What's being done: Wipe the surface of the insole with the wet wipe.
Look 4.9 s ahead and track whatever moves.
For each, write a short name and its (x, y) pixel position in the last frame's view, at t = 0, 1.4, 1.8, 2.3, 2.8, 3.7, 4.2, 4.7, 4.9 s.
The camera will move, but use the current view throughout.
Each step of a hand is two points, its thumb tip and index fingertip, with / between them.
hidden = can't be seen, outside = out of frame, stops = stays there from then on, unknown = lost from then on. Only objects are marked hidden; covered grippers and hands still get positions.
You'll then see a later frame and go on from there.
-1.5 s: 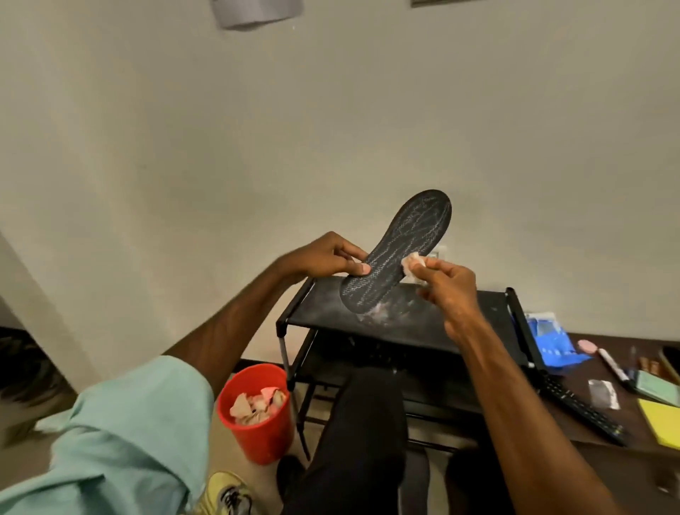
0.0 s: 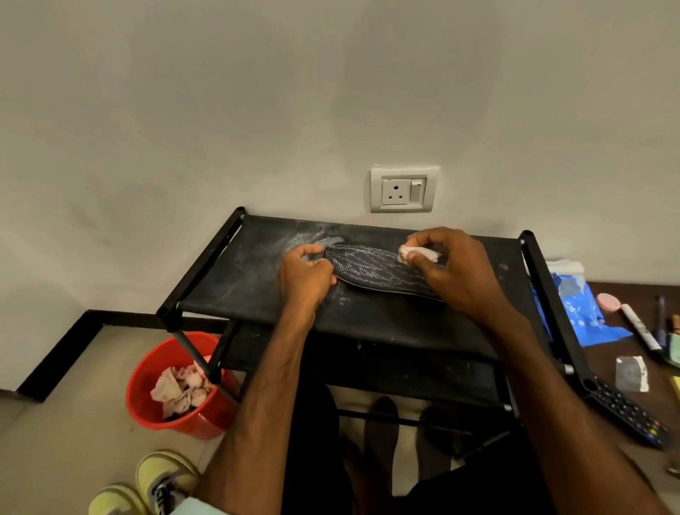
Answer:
black shoe insole: (409, 273) (441, 299) (427, 295) (426, 289) stops
crumpled white wet wipe: (418, 254) (385, 273) (362, 272) (366, 273) (370, 273) (362, 274) (387, 256) (363, 280) (372, 271)
left hand: (320, 266)/(320, 248) (371, 309)/(355, 272) (366, 309)/(341, 251) (374, 312)/(338, 241) (373, 311)/(338, 239) (375, 315)/(334, 233) stops
right hand: (411, 254)/(408, 247) (377, 275)/(375, 269) (353, 276)/(347, 271) (360, 279)/(356, 275) (362, 278)/(356, 273) (352, 273)/(349, 272) (377, 258)/(374, 253) (355, 282)/(349, 280) (363, 274)/(360, 269)

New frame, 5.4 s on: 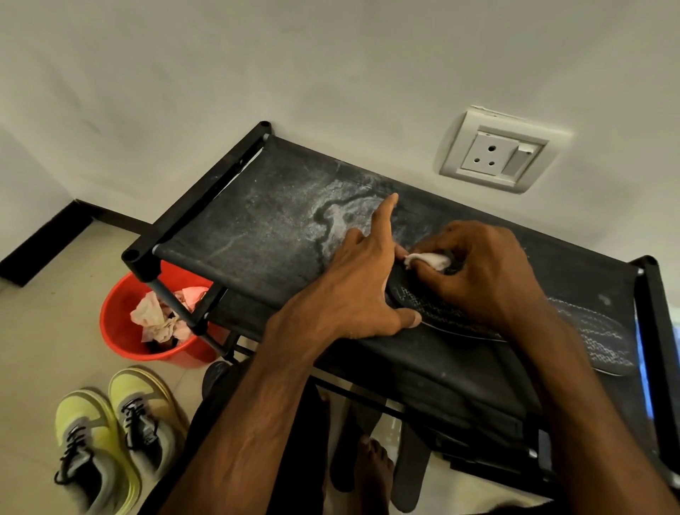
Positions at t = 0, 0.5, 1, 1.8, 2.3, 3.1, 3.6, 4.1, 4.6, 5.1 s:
crumpled white wet wipe: (428, 260) (424, 272) (418, 289) (427, 286) (419, 291) (412, 277) (478, 241) (435, 262) (457, 245) (451, 261)
left hand: (421, 318)/(394, 190) (421, 319)/(397, 194) (419, 322)/(399, 197) (418, 321)/(400, 201) (419, 321)/(403, 201) (420, 319)/(401, 198) (425, 324)/(415, 216) (415, 305)/(402, 220) (414, 306)/(405, 227) (421, 296)/(422, 258)
right hand: (414, 262)/(408, 253) (410, 273)/(401, 263) (406, 299)/(395, 287) (416, 298)/(402, 284) (405, 301)/(394, 290) (401, 283)/(391, 274) (465, 237)/(465, 225) (423, 266)/(415, 253) (444, 245)/(442, 236) (438, 266)/(432, 255)

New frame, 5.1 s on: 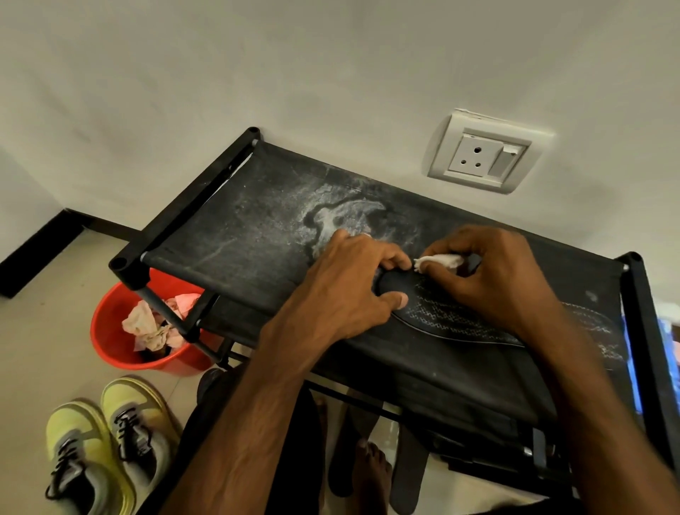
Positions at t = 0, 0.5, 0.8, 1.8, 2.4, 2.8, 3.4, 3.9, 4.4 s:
crumpled white wet wipe: (440, 261) (440, 265) (443, 262) (431, 300) (425, 311) (421, 299) (416, 307) (478, 242) (460, 264)
left hand: (411, 297)/(411, 260) (409, 298)/(409, 259) (406, 294)/(407, 258) (400, 292)/(407, 256) (401, 294)/(409, 259) (392, 286)/(409, 261) (385, 285)/(408, 258) (394, 287)/(408, 263) (414, 299)/(419, 264)
right hand: (427, 266)/(421, 256) (426, 271)/(420, 262) (430, 266)/(425, 257) (416, 311)/(412, 302) (414, 325)/(408, 318) (407, 308)/(403, 302) (402, 317)/(397, 310) (463, 236)/(462, 228) (446, 266)/(439, 258)

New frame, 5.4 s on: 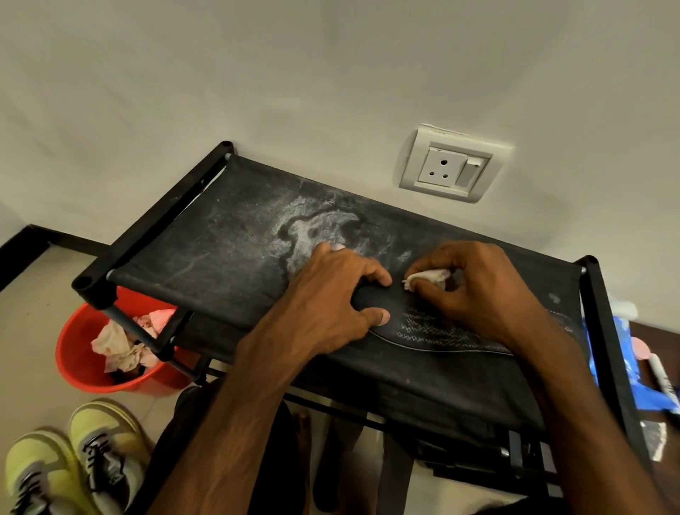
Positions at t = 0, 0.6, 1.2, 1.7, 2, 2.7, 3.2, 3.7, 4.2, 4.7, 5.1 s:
crumpled white wet wipe: (428, 278) (421, 308) (420, 302) (415, 327) (410, 322) (409, 329) (448, 256) (454, 254) (447, 259) (427, 276) (425, 278)
left hand: (390, 311)/(393, 273) (390, 313)/(392, 273) (390, 313)/(392, 273) (389, 315)/(391, 274) (388, 315)/(390, 275) (388, 315)/(390, 276) (389, 314)/(391, 276) (410, 350)/(405, 274) (393, 347)/(394, 273) (402, 348)/(400, 272) (401, 349)/(397, 273)
right hand: (415, 284)/(405, 276) (410, 320)/(400, 314) (404, 314)/(398, 305) (406, 341)/(395, 333) (398, 335)/(388, 327) (398, 343)/(388, 335) (431, 254)/(431, 246) (437, 252)/(435, 244) (431, 257)/(429, 249) (411, 278)/(408, 271) (409, 283)/(406, 273)

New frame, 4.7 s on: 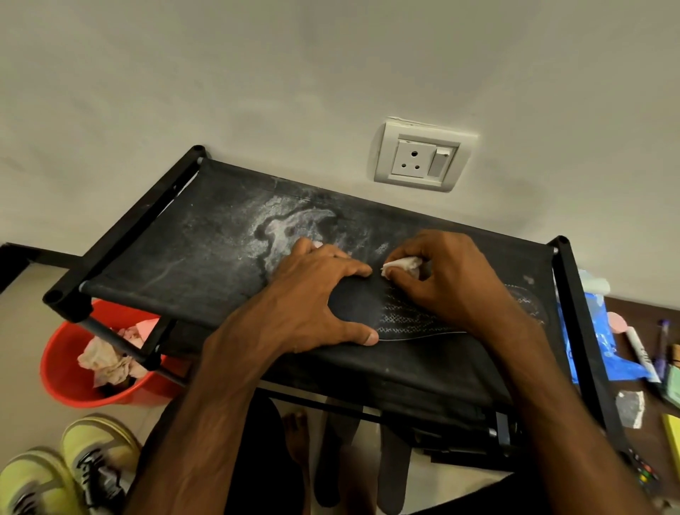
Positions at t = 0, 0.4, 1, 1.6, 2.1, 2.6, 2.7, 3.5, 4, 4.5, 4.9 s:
crumpled white wet wipe: (403, 265) (401, 268) (398, 288) (398, 310) (396, 313) (391, 321) (393, 310) (387, 302) (382, 308) (395, 283) (410, 259)
right hand: (388, 269)/(385, 262) (386, 274)/(383, 265) (387, 298)/(381, 292) (390, 325)/(382, 318) (386, 329)/(379, 321) (380, 339)/(373, 328) (382, 327)/(373, 318) (372, 315)/(366, 304) (370, 322)/(362, 311) (381, 292)/(378, 286) (395, 261)/(396, 256)

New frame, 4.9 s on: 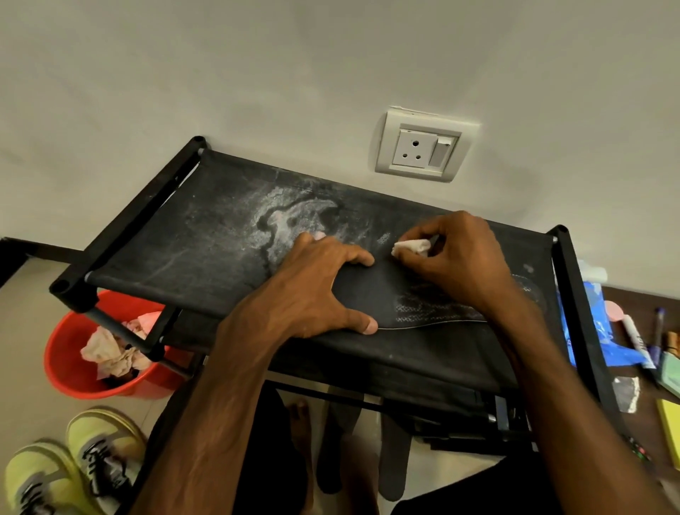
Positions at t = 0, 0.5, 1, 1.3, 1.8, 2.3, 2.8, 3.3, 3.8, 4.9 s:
crumpled white wet wipe: (412, 247) (434, 235) (425, 236) (427, 235) (415, 251) (415, 252) (414, 255) (413, 266) (410, 280) (407, 299)
left hand: (379, 328)/(376, 253) (404, 318)/(389, 241) (409, 324)/(389, 252) (404, 323)/(385, 245) (400, 322)/(382, 245) (399, 322)/(383, 245) (400, 324)/(383, 246) (398, 323)/(383, 248) (391, 318)/(380, 250) (391, 318)/(382, 250)
right hand: (398, 249)/(398, 244) (417, 233)/(414, 228) (410, 236)/(406, 230) (415, 236)/(406, 231) (405, 256)/(397, 250) (405, 257)/(397, 251) (403, 259)/(398, 254) (402, 268)/(396, 262) (399, 280)/(395, 276) (394, 305)/(388, 299)

